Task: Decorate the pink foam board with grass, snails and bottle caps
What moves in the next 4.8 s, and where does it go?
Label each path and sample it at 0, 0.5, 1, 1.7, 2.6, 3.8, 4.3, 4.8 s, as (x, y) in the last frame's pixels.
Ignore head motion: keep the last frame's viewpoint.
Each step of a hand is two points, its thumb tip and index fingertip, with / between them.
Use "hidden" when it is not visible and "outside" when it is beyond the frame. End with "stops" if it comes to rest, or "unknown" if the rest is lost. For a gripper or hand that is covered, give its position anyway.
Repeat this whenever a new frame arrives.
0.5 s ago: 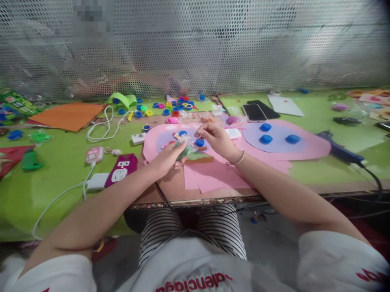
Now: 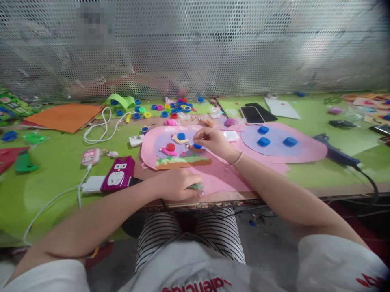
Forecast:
green clay in clear plastic bag: (196, 187) (196, 191) (196, 190) (197, 190) (195, 189) (196, 187) (188, 159) (183, 154)
left hand: (201, 193)/(195, 190) (203, 198)/(195, 193) (202, 197)/(195, 192) (200, 196)/(195, 192) (198, 195)/(195, 191) (199, 191)/(194, 189) (192, 160)/(191, 165) (191, 155)/(187, 161)
right hand: (195, 141)/(196, 139) (196, 140)/(197, 141) (200, 140)/(199, 142) (193, 150)/(202, 150) (201, 139)/(206, 144) (199, 148)/(194, 144) (200, 147)/(198, 152) (197, 152)/(195, 154)

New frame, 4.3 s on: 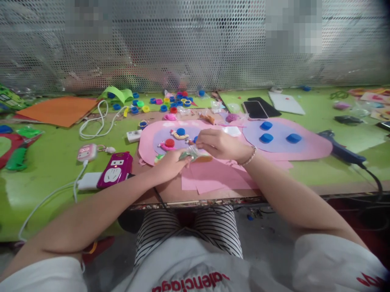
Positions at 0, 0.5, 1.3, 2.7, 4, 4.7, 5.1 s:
green clay in clear plastic bag: (187, 155) (182, 150) (180, 149) (181, 145) (180, 151) (209, 201) hidden
left hand: (191, 156)/(191, 161) (190, 151)/(186, 157) (190, 151)/(183, 154) (189, 148)/(185, 149) (192, 150)/(184, 167) (203, 195)/(217, 191) (185, 176)/(186, 174)
right hand: (200, 143)/(198, 148) (197, 148)/(195, 150) (200, 146)/(188, 147) (193, 141)/(196, 141) (191, 141)/(193, 145) (184, 150)/(179, 149) (185, 146)/(183, 146)

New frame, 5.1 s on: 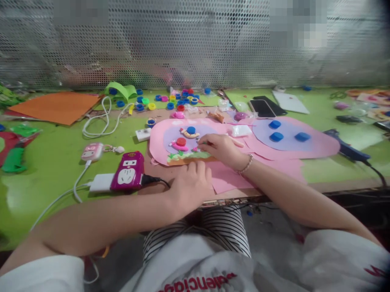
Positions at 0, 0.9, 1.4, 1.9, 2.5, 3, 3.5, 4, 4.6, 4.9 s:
left hand: (202, 176)/(201, 173) (210, 174)/(206, 166) (210, 173)/(209, 159) stops
right hand: (200, 145)/(197, 145) (214, 150)/(208, 153) (222, 151)/(211, 153) (228, 151)/(213, 150) (225, 154)/(216, 153) (223, 158)/(213, 154) (227, 156)/(221, 157) (225, 159)/(213, 154) (224, 158)/(208, 154) (230, 155)/(214, 148)

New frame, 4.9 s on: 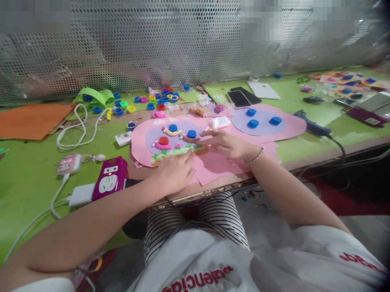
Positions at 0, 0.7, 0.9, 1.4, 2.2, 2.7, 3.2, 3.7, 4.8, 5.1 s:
right hand: (210, 147)/(195, 143) (206, 156)/(190, 140) (204, 158)/(188, 140) (212, 152)/(194, 134) (202, 158)/(186, 139) (208, 153)/(189, 142) (204, 154)/(187, 138) (203, 160)/(186, 144) (211, 148)/(193, 137) (209, 151)/(194, 142)

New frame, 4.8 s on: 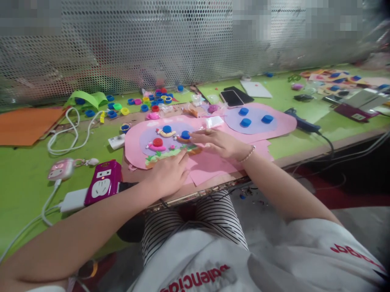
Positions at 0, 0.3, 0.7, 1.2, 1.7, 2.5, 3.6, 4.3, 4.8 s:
right hand: (203, 148)/(186, 138) (201, 151)/(187, 143) (201, 154)/(192, 146) (201, 155)/(186, 148) (194, 164)/(182, 148) (193, 162)/(182, 149) (198, 154)/(192, 147) (202, 153)/(194, 151) (200, 158)/(195, 154)

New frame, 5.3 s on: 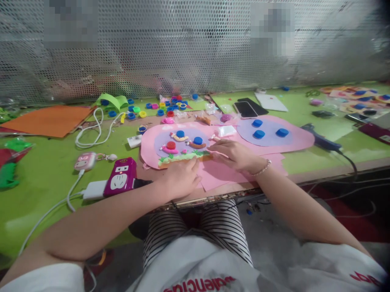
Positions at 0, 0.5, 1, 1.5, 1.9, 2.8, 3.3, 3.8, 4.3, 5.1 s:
green clay in clear plastic bag: hidden hidden (198, 180) (206, 173) (204, 169) (204, 177) (204, 183) (205, 190) hidden hidden
left hand: (201, 176)/(199, 159) (201, 176)/(200, 160) (206, 182)/(205, 178) (205, 165)/(207, 174) (209, 167)/(207, 171) (208, 180)/(209, 180) (214, 182)/(203, 189) (214, 194)/(206, 196) (204, 183)/(197, 185) (196, 176)/(188, 160)
right hand: (214, 156)/(208, 154) (212, 161)/(204, 157) (199, 184)/(204, 181) (216, 158)/(218, 170) (216, 169)/(211, 166) (212, 174)/(209, 170) (211, 151)/(212, 150) (191, 153)/(184, 155) (200, 154)/(187, 156) (196, 160)/(188, 154)

